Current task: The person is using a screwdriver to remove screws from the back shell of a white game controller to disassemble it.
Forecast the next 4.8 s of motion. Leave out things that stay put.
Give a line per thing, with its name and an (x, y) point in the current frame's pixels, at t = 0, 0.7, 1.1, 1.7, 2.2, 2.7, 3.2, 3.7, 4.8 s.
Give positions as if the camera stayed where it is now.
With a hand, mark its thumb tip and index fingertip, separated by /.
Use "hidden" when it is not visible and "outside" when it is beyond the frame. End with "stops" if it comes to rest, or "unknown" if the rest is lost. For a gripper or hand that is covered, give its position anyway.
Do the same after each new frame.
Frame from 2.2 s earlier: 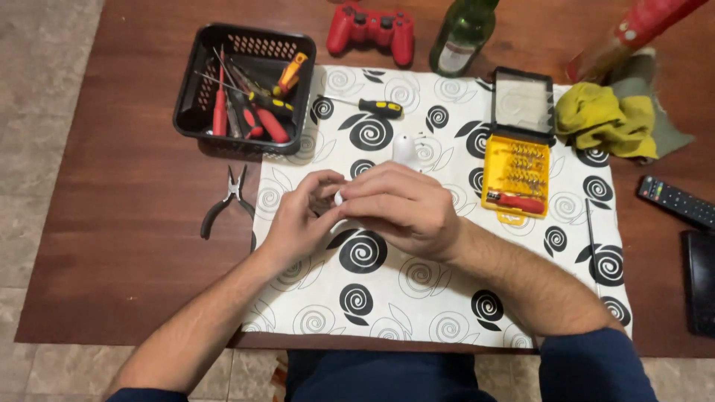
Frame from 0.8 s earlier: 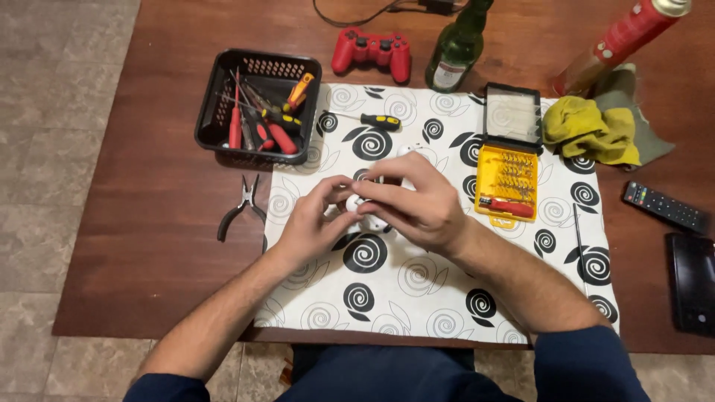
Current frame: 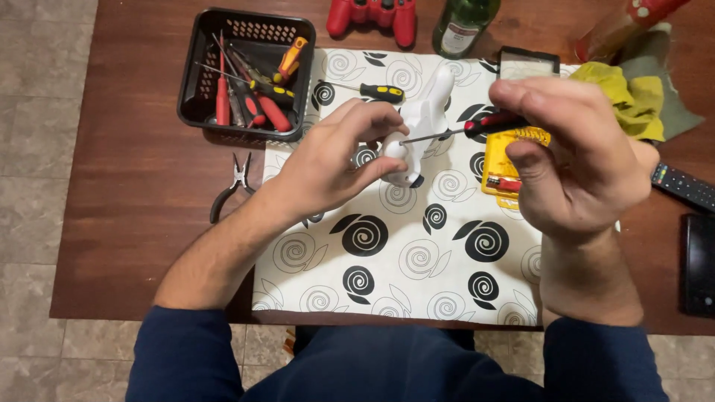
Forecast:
white game controller: (419, 126) (431, 119) (378, 119) (378, 119) (376, 136) (377, 141) (374, 142) (377, 139) (365, 185)
red and black screwdriver: (475, 128) (430, 144) (417, 149) hidden hidden hidden hidden hidden (455, 164)
left hand: (406, 168)/(396, 122) (390, 166)/(378, 120) (402, 181)/(403, 155) (386, 172)/(398, 146) (378, 191)/(386, 171) (392, 192)/(391, 178) (386, 190)/(383, 173) (389, 197)/(388, 162) (334, 151)/(356, 133)
right hand: (523, 128)/(528, 97) (457, 163)/(479, 127) (406, 189)/(410, 140) (442, 176)/(444, 154) (396, 198)/(399, 165) (389, 191)/(395, 174) (383, 198)/(391, 177) (383, 198)/(393, 171) (459, 159)/(450, 134)

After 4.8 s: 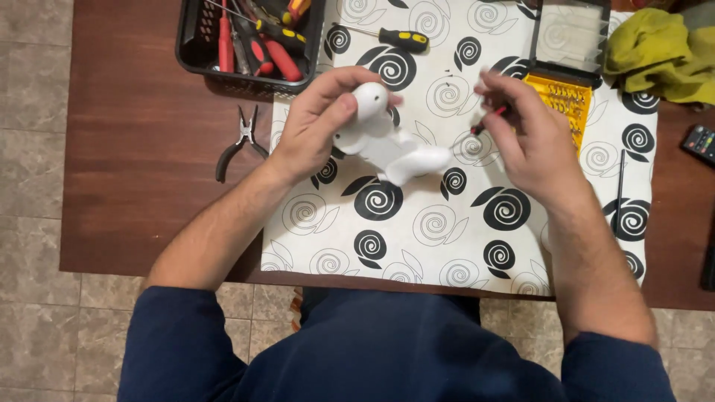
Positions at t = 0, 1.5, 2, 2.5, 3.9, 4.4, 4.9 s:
white game controller: (385, 143) (417, 152) (414, 149) (412, 144) (410, 137) (399, 117) (373, 99)
red and black screwdriver: (483, 124) (531, 135) (500, 127) (492, 100) (468, 63) (541, 58) (519, 55)
left hand: (353, 103)/(378, 83) (417, 90)/(440, 81) (414, 83)/(435, 76) (410, 77)/(428, 69) (407, 71)/(422, 67) (410, 83)/(420, 67) (416, 139)/(420, 135)
right hand: (488, 118)/(481, 89) (554, 163)/(593, 135) (500, 171)/(525, 104) (499, 125)/(549, 99) (489, 69)/(494, 51) (614, 19)/(639, 5) unknown

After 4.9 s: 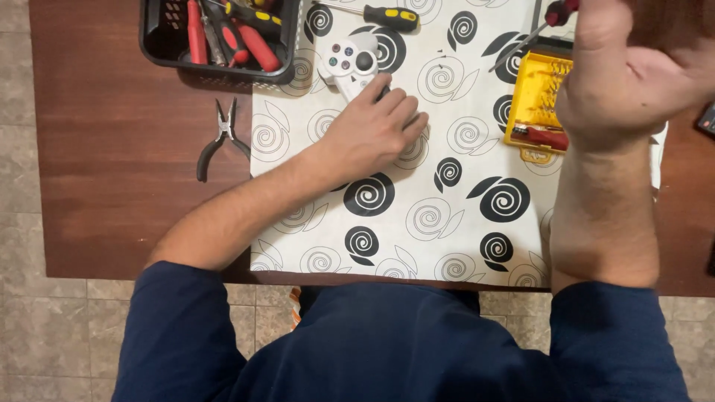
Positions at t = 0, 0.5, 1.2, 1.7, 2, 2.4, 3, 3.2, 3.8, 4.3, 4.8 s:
white game controller: (360, 80) (350, 56) (342, 73) (356, 73) (362, 78) (365, 66) (386, 54) (395, 93) (356, 157) (365, 179) (359, 163)
red and black screwdriver: (517, 28) (498, 25) (486, 64) (479, 87) (482, 97) (483, 95) (483, 91) (529, 97) (575, 83) (521, 139) (509, 129)
left hand: (407, 123)/(412, 118) (384, 55)/(382, 27) (346, 6)/(350, 6) outside/(351, 5) outside unknown

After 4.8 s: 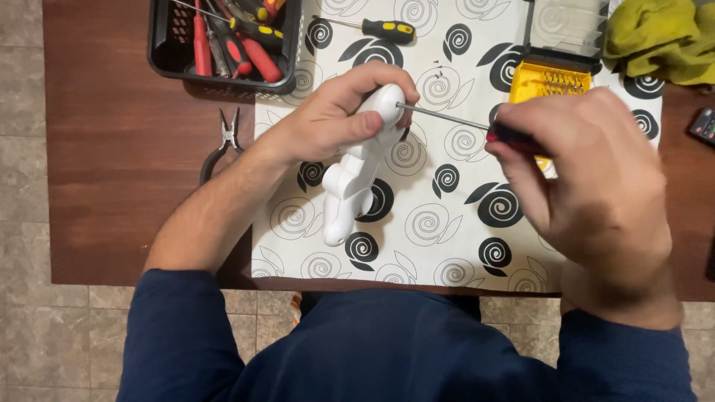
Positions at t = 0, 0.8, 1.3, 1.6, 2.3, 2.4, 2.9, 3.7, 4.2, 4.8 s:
white game controller: (357, 168) (365, 173) (362, 171) (358, 166) (354, 180) (356, 180) (364, 169) (363, 153) (363, 170) (361, 184)
red and black screwdriver: (500, 133) (507, 163) (496, 151) (488, 131) (504, 137) (504, 143) (500, 137) (505, 84) (529, 114) (521, 139)
left hand: (380, 122)/(413, 99) (396, 131)/(421, 106) (386, 127)/(416, 101) (379, 120)/(408, 94) (376, 137)/(414, 106) (378, 139)/(415, 109) (382, 124)/(413, 92) (366, 106)/(393, 69) (380, 128)/(411, 89) (379, 141)/(419, 112)
right hand: (493, 138)/(505, 113) (501, 174)/(509, 145) (478, 176)/(489, 141) (482, 140)/(481, 101) (499, 190)/(516, 106) (511, 174)/(538, 103) (534, 187)/(579, 101) (564, 101)/(622, 79) (600, 138)/(595, 115) (550, 174)/(610, 108)

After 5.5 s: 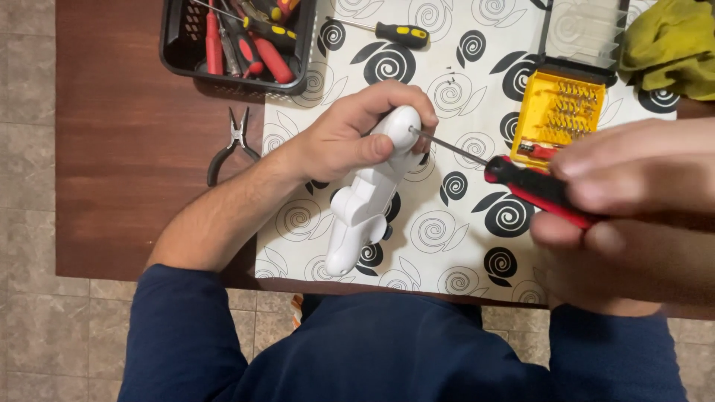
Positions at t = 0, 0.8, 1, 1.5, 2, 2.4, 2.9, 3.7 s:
white game controller: (369, 192) (374, 190) (375, 190) (376, 188) (377, 180) (374, 176) (376, 181) (389, 146)
red and black screwdriver: (508, 175) (513, 152) (521, 153) (519, 153) (503, 142) (508, 133) (535, 122) (515, 68)
left hand: (391, 144)/(430, 124) (395, 139)/(431, 116) (396, 140)/(430, 116) (396, 136)/(427, 113) (396, 123)/(424, 99) (390, 121)/(421, 92) (394, 129)/(426, 100) (419, 118)/(431, 71)
right hand: (551, 219)/(626, 231) (564, 209)/(594, 194) (523, 197)/(615, 191) (519, 201)/(599, 180) (506, 180)/(557, 174) (526, 169)/(590, 167) (569, 150)/(691, 155) (476, 74)/(475, 36)

